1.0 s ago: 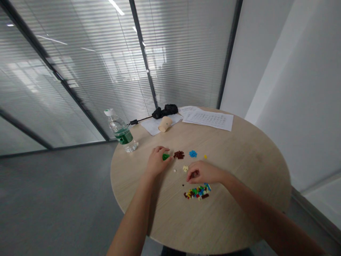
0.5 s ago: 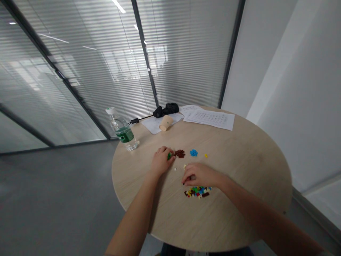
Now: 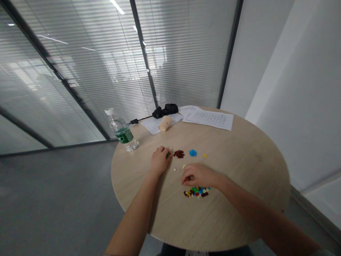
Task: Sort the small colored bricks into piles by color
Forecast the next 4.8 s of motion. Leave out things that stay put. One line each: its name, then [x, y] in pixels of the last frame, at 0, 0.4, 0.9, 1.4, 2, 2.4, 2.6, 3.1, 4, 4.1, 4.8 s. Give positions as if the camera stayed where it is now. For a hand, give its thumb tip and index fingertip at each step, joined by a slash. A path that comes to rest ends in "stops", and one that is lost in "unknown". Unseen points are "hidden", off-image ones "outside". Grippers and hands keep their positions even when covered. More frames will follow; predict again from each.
tiny black brick: [183, 184] [192, 166] stops
green brick: hidden hidden [194, 188] [194, 188] [193, 187] [190, 161] [189, 160] [162, 154] hidden hidden hidden
left hand: [171, 155]/[171, 154] [169, 154]/[169, 155] [169, 155]/[169, 154] [171, 151]/[172, 150] [173, 151]/[174, 151] [189, 165]/[188, 163] [190, 163]/[189, 163] [161, 153]/[162, 154] [170, 157]/[170, 153] [170, 156]/[170, 154] [170, 157]/[170, 156]
right hand: [184, 184]/[182, 185] [193, 167]/[192, 169] [196, 163]/[195, 163] [195, 187]/[193, 187] [195, 189]/[194, 187] [191, 164]/[191, 163] [189, 163]/[188, 163] [190, 160]/[187, 158] [190, 161]/[187, 160] [190, 161]/[187, 160] [186, 188]/[184, 187]

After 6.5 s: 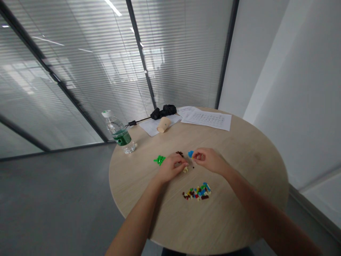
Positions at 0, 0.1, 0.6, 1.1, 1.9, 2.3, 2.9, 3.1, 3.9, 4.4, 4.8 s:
small yellow brick: [192, 158] [201, 152] [204, 156] [205, 157] hidden hidden hidden hidden hidden hidden hidden
green brick: [192, 190] [192, 190] [192, 190] [192, 189] [162, 156] hidden hidden hidden hidden hidden hidden
small yellow brick: hidden hidden hidden hidden hidden hidden hidden [196, 189] [195, 189] [195, 187] [193, 174]
left hand: [187, 164]/[186, 167] [186, 163]/[185, 166] [191, 178]/[191, 179] [191, 190]/[192, 188] [165, 156]/[166, 157] [158, 157]/[158, 158] [159, 155]/[158, 156] [160, 154]/[159, 156] [161, 154]/[162, 156] [162, 154]/[163, 156] [164, 154]/[165, 156]
right hand: [195, 160]/[192, 159] [202, 154]/[200, 155] [206, 156]/[205, 157] [205, 153]/[204, 155] [197, 160]/[196, 162] [199, 179]/[198, 179] [198, 188]/[196, 189] [199, 190]/[196, 190] [197, 188]/[196, 190] [198, 190]/[195, 190] [194, 174]/[194, 176]

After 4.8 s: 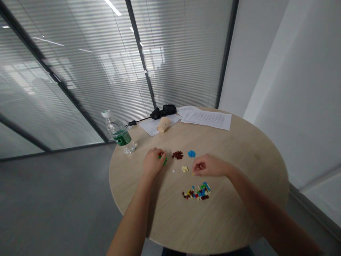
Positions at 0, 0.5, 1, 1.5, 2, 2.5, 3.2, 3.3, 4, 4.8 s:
small yellow brick: [193, 174] [204, 156] hidden hidden hidden hidden hidden hidden hidden hidden
small brown brick: hidden hidden hidden hidden hidden [193, 195] [193, 194] [194, 193] [191, 168] [188, 160]
left hand: [164, 154]/[165, 156] [171, 159]/[174, 160] [187, 189]/[190, 188] [192, 201]/[195, 195] [193, 198]/[194, 195] [193, 192]/[194, 195] [195, 195]/[196, 195] [192, 194]/[195, 194] [190, 169]/[190, 171] [185, 159]/[186, 161]
right hand: [194, 174]/[194, 175] [206, 156]/[206, 158] [198, 156]/[197, 157] [195, 159]/[194, 160] [195, 160]/[194, 161] [195, 161]/[194, 162] [196, 162]/[194, 163] [196, 162]/[194, 163] [192, 161]/[191, 162] [189, 162]/[190, 160]

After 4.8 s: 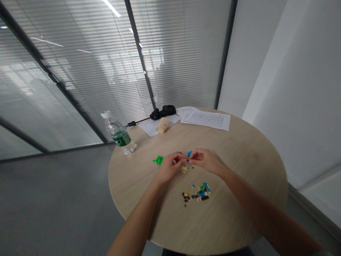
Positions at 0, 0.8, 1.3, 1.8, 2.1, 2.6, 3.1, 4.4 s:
small blue brick: [193, 186] [193, 186] [193, 185] [193, 184] [191, 163] [192, 153] [192, 155] hidden
small brown brick: [188, 160] [174, 155] hidden hidden hidden hidden hidden hidden
small yellow brick: [188, 191] [188, 191] [188, 191] [188, 191] [188, 191] [188, 191] [189, 190] [190, 175]
left hand: [185, 160]/[186, 161] [174, 154]/[174, 155] [173, 154]/[172, 155] [174, 155]/[174, 156] [178, 157]/[179, 158] [188, 180]/[192, 181] [188, 190]/[192, 191] [188, 174]/[190, 177]
right hand: [189, 162]/[190, 160] [189, 159]/[188, 160] [190, 187]/[188, 187] [195, 189]/[193, 189] [191, 167]/[190, 166] [192, 153]/[192, 153] [192, 155]/[192, 156] [196, 150]/[194, 150]

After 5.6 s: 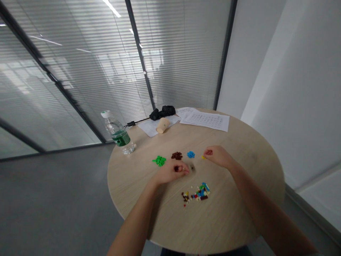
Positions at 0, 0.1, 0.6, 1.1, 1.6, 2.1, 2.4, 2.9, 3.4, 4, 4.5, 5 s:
small yellow brick: [187, 193] [187, 193] [187, 193] [188, 194] [188, 192] [188, 163] [188, 161] [205, 154] [204, 157] hidden hidden hidden
tiny cream brick: [192, 187] [192, 187] [192, 187] [192, 187] [192, 187] [192, 187] [192, 187] [192, 187] [192, 188] [193, 184] [186, 162] [188, 163]
left hand: [186, 174]/[188, 175] [186, 183]/[189, 185] [186, 194]/[190, 195] [186, 193]/[189, 194] [186, 193]/[188, 195] [186, 165]/[187, 168] [186, 161]/[188, 162] [190, 182]/[194, 183] [191, 190]/[193, 189] [192, 185]/[193, 187] [186, 160]/[188, 162] [180, 158]/[183, 157]
right hand: [205, 155]/[205, 156] [204, 156]/[205, 158] [207, 157]/[207, 159] [206, 159]/[207, 160] [204, 157]/[206, 158] [190, 161]/[188, 164] [187, 162]/[186, 165] [207, 154]/[205, 155] [204, 155]/[203, 156] [203, 151]/[201, 152] [186, 162]/[185, 167] [190, 164]/[189, 165]

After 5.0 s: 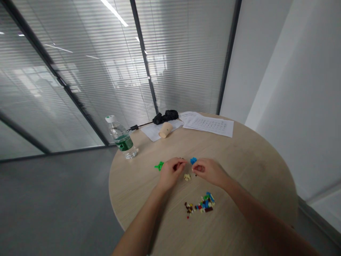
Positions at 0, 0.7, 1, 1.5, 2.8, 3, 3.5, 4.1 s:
tiny cream brick: [192, 170] [188, 179] [188, 179] hidden hidden hidden hidden hidden
left hand: [184, 165]/[187, 164] [184, 166]/[187, 165] [184, 167]/[188, 167] [190, 209]/[194, 208] [193, 214]/[198, 212] [193, 214]/[197, 214] [194, 216]/[196, 214] [191, 211]/[192, 213]
right hand: [194, 171]/[192, 172] [191, 179]/[191, 181] [190, 178]/[192, 181] [195, 170]/[196, 172] [194, 171]/[195, 173] [194, 171]/[196, 173] [194, 171]/[196, 173] [194, 175]/[195, 177]

